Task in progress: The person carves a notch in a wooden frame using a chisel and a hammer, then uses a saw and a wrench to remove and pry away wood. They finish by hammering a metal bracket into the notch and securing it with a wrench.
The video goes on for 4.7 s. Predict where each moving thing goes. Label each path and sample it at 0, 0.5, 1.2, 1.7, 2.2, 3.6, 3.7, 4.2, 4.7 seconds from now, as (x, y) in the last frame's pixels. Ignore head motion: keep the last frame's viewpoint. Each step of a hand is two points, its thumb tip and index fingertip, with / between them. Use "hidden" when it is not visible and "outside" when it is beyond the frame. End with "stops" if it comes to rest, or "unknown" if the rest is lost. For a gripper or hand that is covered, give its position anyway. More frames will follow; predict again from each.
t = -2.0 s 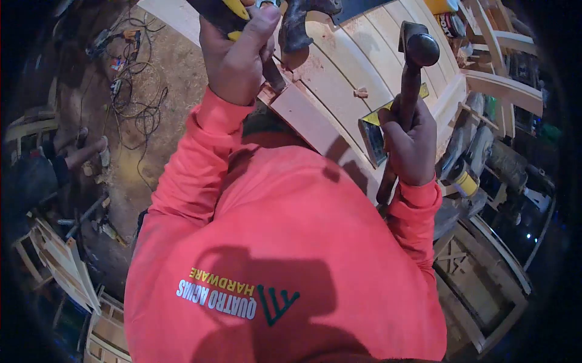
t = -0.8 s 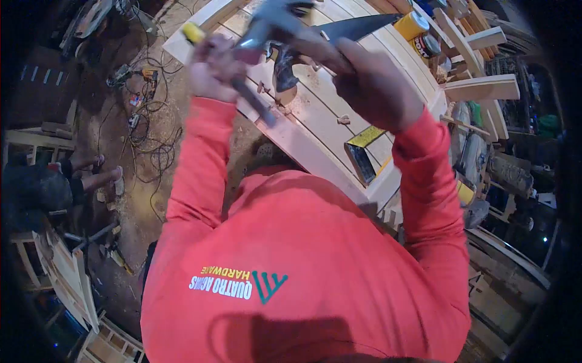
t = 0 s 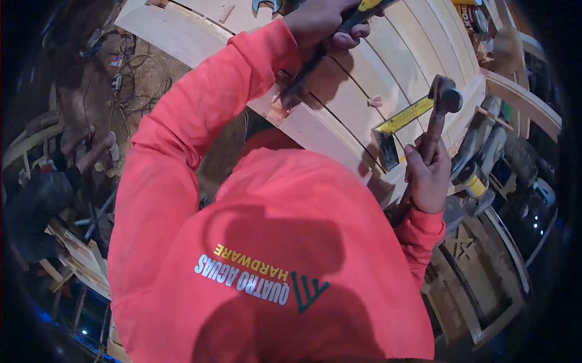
chisel with yellow and black handle: (329, 44) (330, 42) (324, 38) (330, 48) (339, 51) (294, 88) (297, 77) (335, 67) (349, 66)
claw hammer with wooden handle: (434, 134) (443, 109) (467, 60) (463, 68) (449, 59) (418, 123) (419, 132) (405, 159) (422, 143)
left hand: outside/(378, 16) outside/(374, 14) outside/(366, 17) outside/(373, 23) outside/(379, 32) (282, 106)/(304, 75) (285, 99)/(308, 71) (425, 51)/(410, 20) (417, 45)/(402, 37)
right hand: (410, 148)/(416, 146) (424, 117)/(429, 105) (458, 13)/(460, 7) (451, 40)/(454, 35) (439, 65)/(450, 60) (404, 136)/(406, 127) (405, 145)/(407, 138) (390, 166)/(392, 161) (404, 150)/(405, 144)

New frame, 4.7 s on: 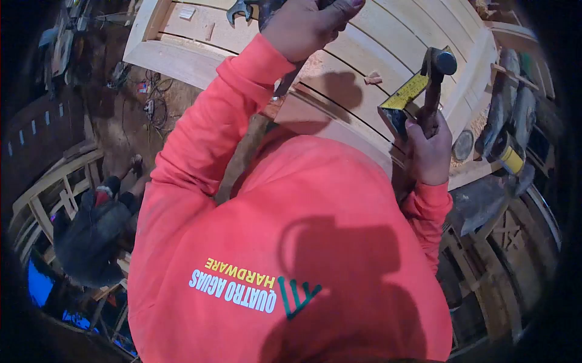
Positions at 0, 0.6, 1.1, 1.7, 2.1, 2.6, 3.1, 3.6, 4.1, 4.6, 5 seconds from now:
chisel with yellow and black handle: (307, 44) (344, 30) (347, 33) (342, 38) (247, 85) (244, 142) (234, 208) (232, 211) (219, 188) (224, 186) (229, 188)
claw hammer with wooden handle: (430, 111) (430, 41) (448, 47) (470, 86) (432, 112) (376, 149) (351, 204) (248, 239) (204, 236) (193, 236) (174, 257)
left hand: outside (386, 27)/outside (391, 32)/(379, 13) (390, 37)/(381, 20) (275, 118)/(282, 72) (252, 163)/(257, 113) (223, 231)/(257, 215) (214, 238)/(239, 226) (188, 218)/(220, 211) (190, 219)/(222, 212) (197, 224)/(228, 215)
right hand: (410, 121)/(412, 116) (427, 51)/(426, 42) (438, 57)/(439, 52) (461, 54)/(461, 52) (410, 124)/(416, 124) (361, 170)/(368, 156) (330, 191)/(336, 193) (244, 227)/(246, 232) (200, 221)/(204, 224) (188, 219)/(193, 223) (187, 255)/(191, 260)

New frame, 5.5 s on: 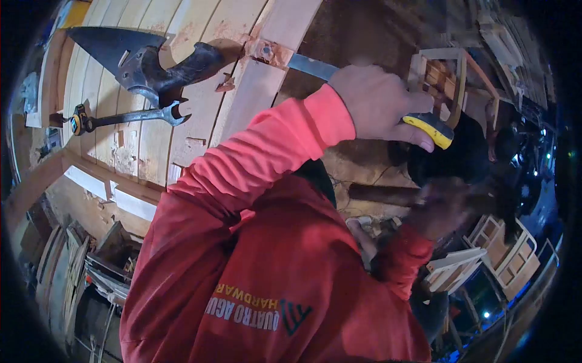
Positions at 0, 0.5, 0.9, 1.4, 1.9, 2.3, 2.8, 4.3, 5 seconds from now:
chisel with yellow and black handle: (375, 102) (370, 99) (367, 99) (366, 96) (361, 93) (333, 95) (255, 45) outside outside
claw hammer with wooden handle: (441, 198) (413, 171) (414, 170) (427, 191) (410, 163) (399, 171) (391, 160) outside outside
left hand: (423, 149)/(408, 109) (419, 139)/(404, 101) (416, 141)/(399, 102) (413, 144)/(401, 99) (405, 138)/(390, 98) (384, 144)/(366, 111) (296, 66)/(270, 43) outside (340, 81)/(315, 60)
right hand: (434, 185)/(436, 189) (402, 167)/(403, 168) (403, 171)/(407, 168) (422, 168)/(428, 169) (391, 168)/(395, 163) (385, 176)/(390, 175) (380, 168)/(384, 171) outside (183, 64)/(156, 46)

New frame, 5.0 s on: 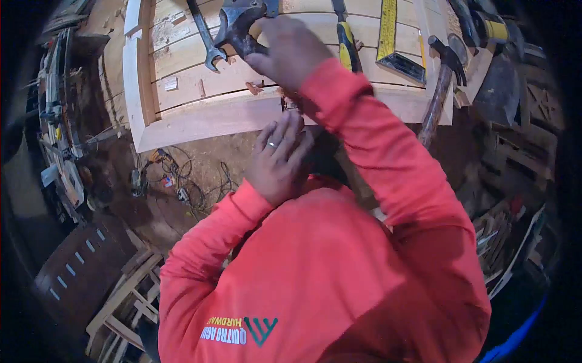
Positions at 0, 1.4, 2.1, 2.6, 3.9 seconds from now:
hand saw with black handle: (246, 14) (325, 195) (297, 193) (289, 203) (290, 159)
left hand: (302, 170)/(307, 145) (259, 62)/(254, 43) (272, 100)/(249, 87) (270, 98)/(248, 89) (272, 104)/(249, 92)
right hand: (256, 54)/(264, 23) (308, 273)/(321, 257) (304, 274)/(317, 255) (300, 274)/(317, 261) (288, 253)/(304, 230)

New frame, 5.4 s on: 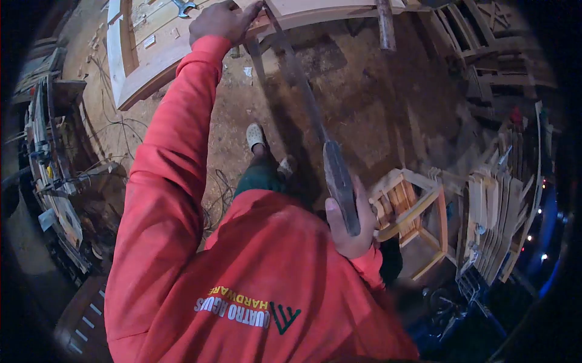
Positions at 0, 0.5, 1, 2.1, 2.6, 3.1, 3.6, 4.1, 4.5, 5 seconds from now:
claw hammer with wooden handle: (385, 16) (385, 16) (385, 16) (385, 16) (385, 16) (385, 16) (385, 16) (385, 16) (385, 16) outside
hand saw with black handle: (320, 127) (294, 55) (288, 57) outside hidden hidden outside outside outside outside
left hand: (260, 8)/(235, 12) (241, 9)/(233, 10) (237, 9)/(234, 7) outside (257, 14)/(255, 4) (251, 14)/(259, 6) (246, 30)/(255, 12) (255, 24)/(258, 15) outside (250, 6)/outside
right hand: (328, 205)/(347, 175) (308, 135)/(324, 109) (307, 139)/(325, 111) (365, 83)/(371, 74) outside outside outside outside outside outside

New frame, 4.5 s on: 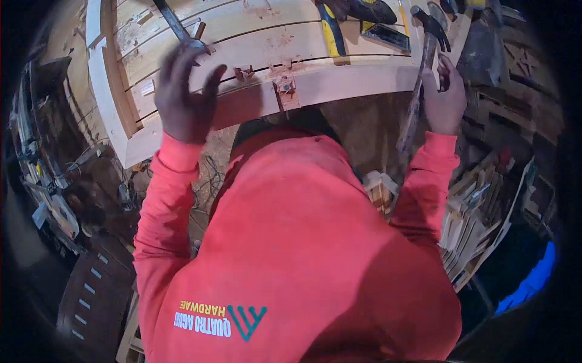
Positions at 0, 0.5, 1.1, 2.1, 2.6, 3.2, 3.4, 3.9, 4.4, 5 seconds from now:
chisel with yellow and black handle: (329, 25) (329, 25) (329, 25) (241, 17) (245, 37) (265, 25) (268, 16) (259, 22) (257, 21) (263, 16)
claw hammer with wooden handle: (422, 80) (435, 65) (460, 61) (442, 12) outside outside outside outside outside outside
hand saw with black handle: (350, 7) (350, 7) outside outside stops
left hand: (229, 78)/(218, 58) (281, 93)/(285, 72) outside outside outside outside outside outside outside outside
right hand: (426, 70)/(441, 58) (419, 83)/(430, 73) (456, 95)/(460, 74) (424, 16)/(424, 18) (365, 5)/(365, 6) outside outside outside outside outside

